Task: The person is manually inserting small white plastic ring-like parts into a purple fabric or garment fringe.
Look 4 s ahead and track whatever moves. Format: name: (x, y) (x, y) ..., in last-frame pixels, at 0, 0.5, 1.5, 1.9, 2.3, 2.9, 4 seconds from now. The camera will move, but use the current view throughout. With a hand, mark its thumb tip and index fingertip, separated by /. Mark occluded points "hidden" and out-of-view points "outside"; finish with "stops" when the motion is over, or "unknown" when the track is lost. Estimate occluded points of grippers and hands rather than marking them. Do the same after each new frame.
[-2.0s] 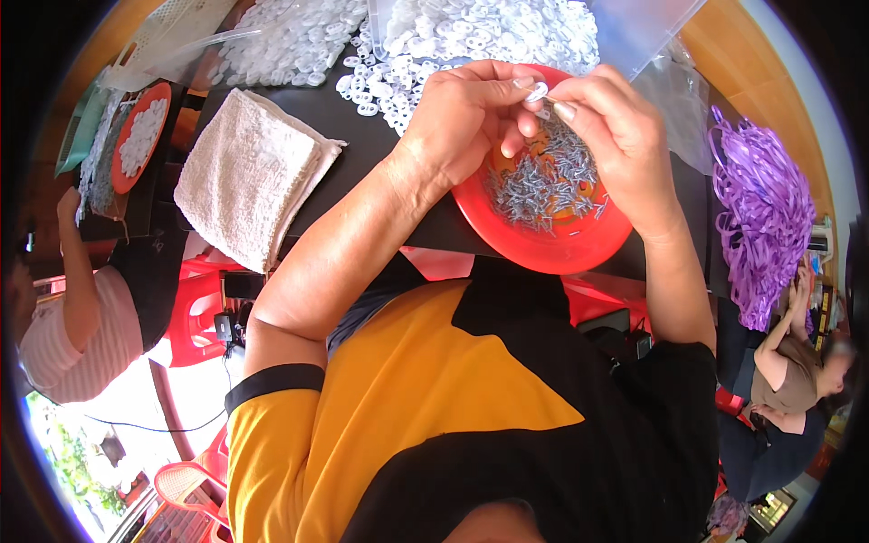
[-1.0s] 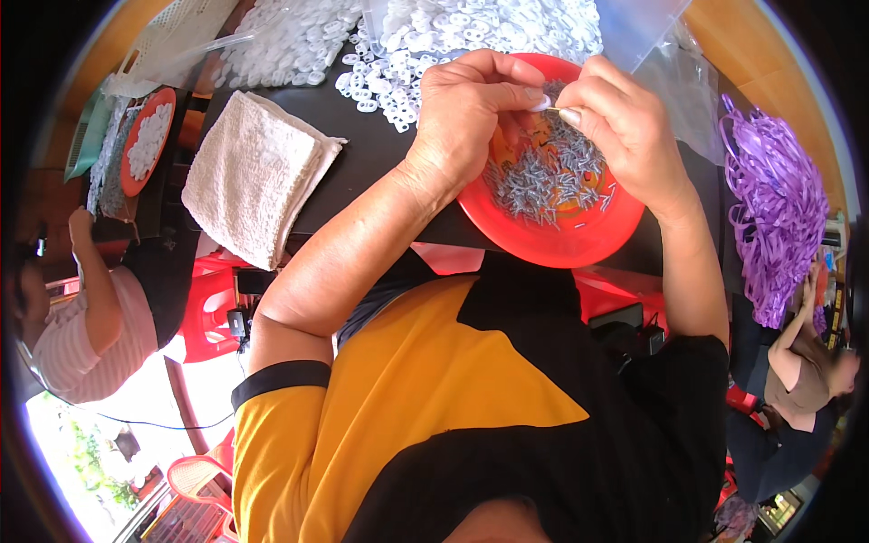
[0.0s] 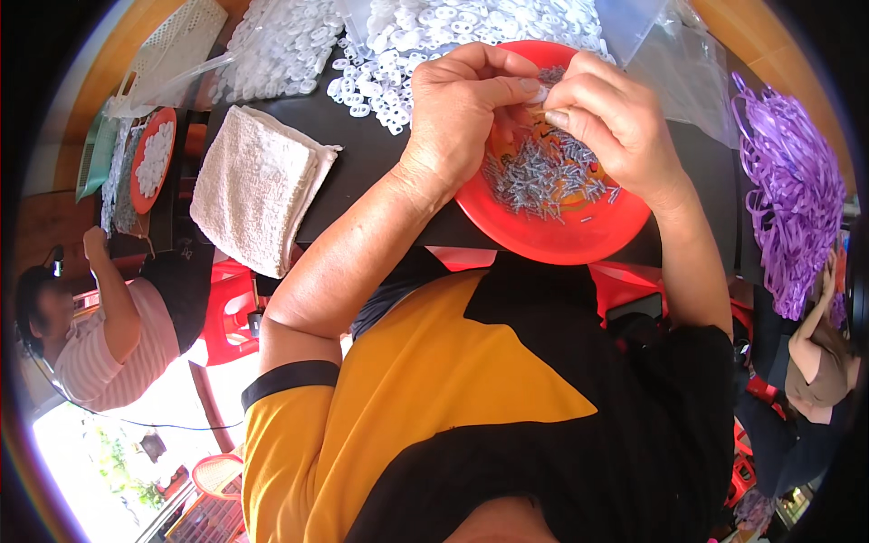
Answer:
white oval plastic piece: (538, 95) (542, 95) (547, 87) (571, 76) (548, 72) (511, 67) (560, 94)
thin wooden toothpick: (585, 105) (614, 103) (615, 117) (616, 124) hidden hidden hidden
left hand: (528, 84)/(527, 73) (532, 84)/(534, 79) (544, 89)/(536, 81) (542, 93)/(545, 93) (558, 101)/(553, 87) (514, 75)/(513, 64) (552, 102)/(556, 114)
right hand: (561, 112)/(568, 107) (642, 102)/(638, 97) (562, 89)/(551, 66) (586, 71)/(571, 52) (569, 85)/(555, 67) (557, 136)/(549, 128) (585, 93)/(573, 89)

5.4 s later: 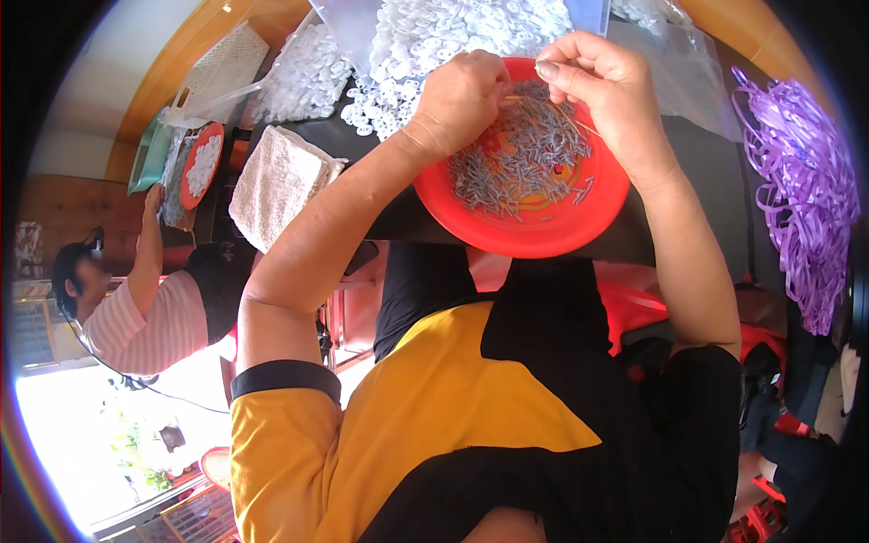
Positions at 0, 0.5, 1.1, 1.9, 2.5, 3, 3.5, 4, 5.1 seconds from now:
left hand: (505, 86)/(502, 79) (509, 82)/(510, 71) (483, 62)/(485, 69) (470, 72)/(477, 73) (475, 72)/(480, 74) (479, 73)/(485, 80) (474, 72)/(479, 80) (483, 81)/(486, 90) (483, 81)/(484, 93)
right hand: (544, 68)/(542, 70) (531, 64)/(524, 67) (496, 57)/(495, 53) (493, 71)/(497, 66) (498, 64)/(498, 67) (499, 67)/(501, 71) (488, 71)/(491, 71) (499, 74)/(505, 76) (490, 74)/(496, 82)

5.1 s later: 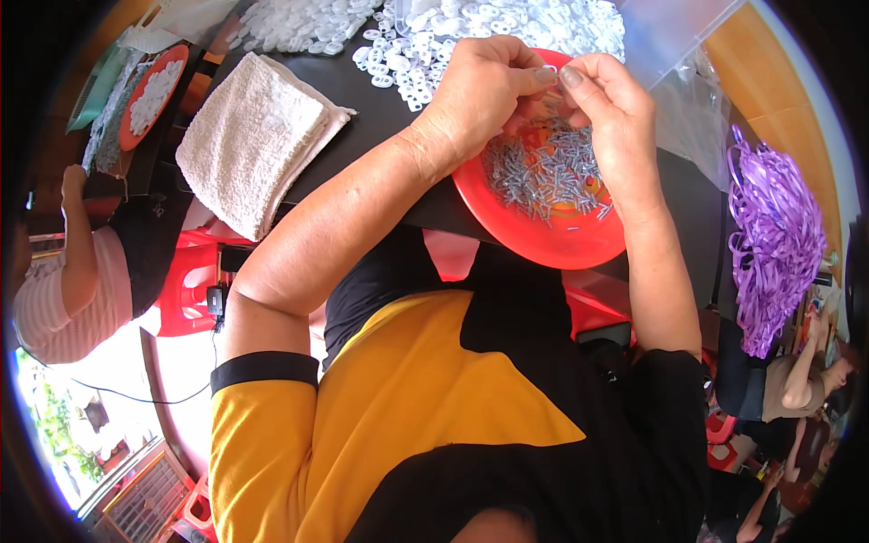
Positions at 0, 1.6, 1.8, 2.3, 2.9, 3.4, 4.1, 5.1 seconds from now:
white oval plastic piece: hidden hidden hidden (577, 61) (567, 60) (570, 67) (571, 79) (573, 98)
white oval plastic piece: (550, 69) hidden hidden hidden (549, 60) (559, 72) (565, 82) (573, 102)
left hand: (552, 74)/(544, 84) (506, 18)/(513, 22) (502, 19)/(508, 26) (532, 46)/(535, 53) (549, 63)/(546, 71) (561, 75)/(554, 59) (571, 100)/(569, 65) (581, 122)/(572, 88)
right hand: (563, 70)/(562, 79) (491, 91)/(484, 84) (491, 96)/(483, 87) (587, 58)/(579, 56) (577, 60)/(568, 57) (586, 69)/(570, 62) (588, 77)/(571, 82) (590, 82)/(575, 103)

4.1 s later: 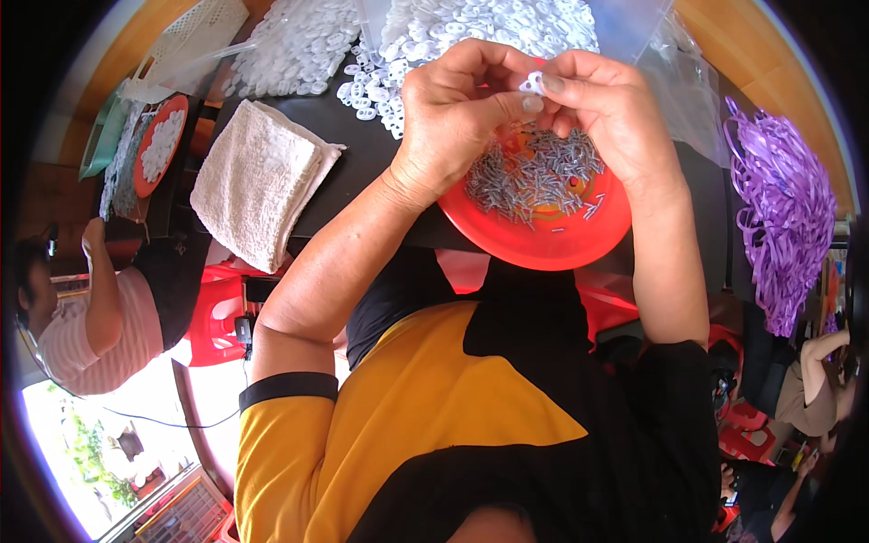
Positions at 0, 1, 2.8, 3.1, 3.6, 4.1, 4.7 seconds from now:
white oval plastic piece: (535, 83) (539, 101) hidden hidden hidden hidden hidden
white oval plastic piece: (530, 87) (539, 105) hidden hidden hidden hidden hidden
left hand: (538, 103)/(530, 69) (550, 123)/(537, 92) outside (423, 49)/(414, 41) (469, 120)/(469, 102) (520, 85)/(516, 99) (452, 80)/(455, 86)
right hand: (550, 77)/(537, 86) (550, 82)/(542, 106) (560, 56)/(546, 86) (571, 63)/(561, 82) (560, 66)/(555, 87) (538, 90)/(531, 77) (542, 97)/(540, 90)

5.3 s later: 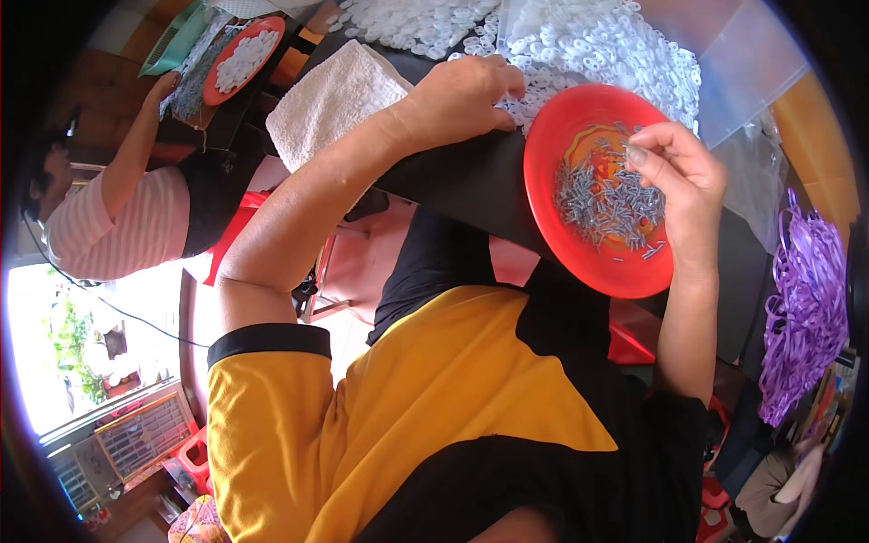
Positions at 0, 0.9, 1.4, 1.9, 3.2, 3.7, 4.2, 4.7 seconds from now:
left hand: (506, 114)/(512, 89) (504, 110)/(502, 99) (502, 99)/(497, 90) (646, 119)/(642, 130) (639, 121)/(630, 129) (628, 125)/(622, 127) (629, 123)/(620, 131) (634, 132)/(627, 138)
right hand: (639, 150)/(637, 142) (633, 151)/(635, 148) (633, 148)/(635, 145) (664, 129)/(662, 128) (654, 128)/(653, 131) (637, 135)/(642, 137) (648, 122)/(647, 122) (625, 28)/(627, 21)

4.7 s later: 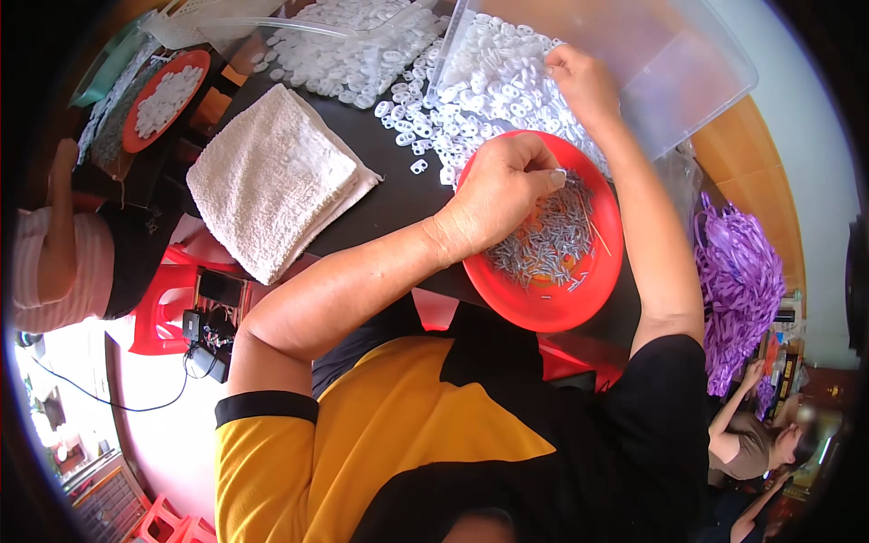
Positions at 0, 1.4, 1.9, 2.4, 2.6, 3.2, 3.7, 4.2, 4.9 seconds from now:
white oval plastic piece: (561, 172) hidden hidden hidden hidden (554, 149) (564, 153) (566, 160) (564, 178)
left hand: (561, 177)/(553, 182) (486, 86)/(526, 96) (500, 94)/(535, 109) (508, 106)/(522, 106) (507, 102)/(525, 106) (532, 127)/(535, 132) (545, 151)/(539, 153) (567, 176)/(564, 151) (572, 199)/(570, 168)
right hand: (549, 66)/(551, 59) (504, 153)/(501, 142) (500, 167)/(500, 159) (502, 160)/(504, 151) (499, 166)/(499, 157) (559, 147)/(551, 148) (574, 150)/(564, 151) (579, 157)/(568, 168) (582, 171)/(566, 185)

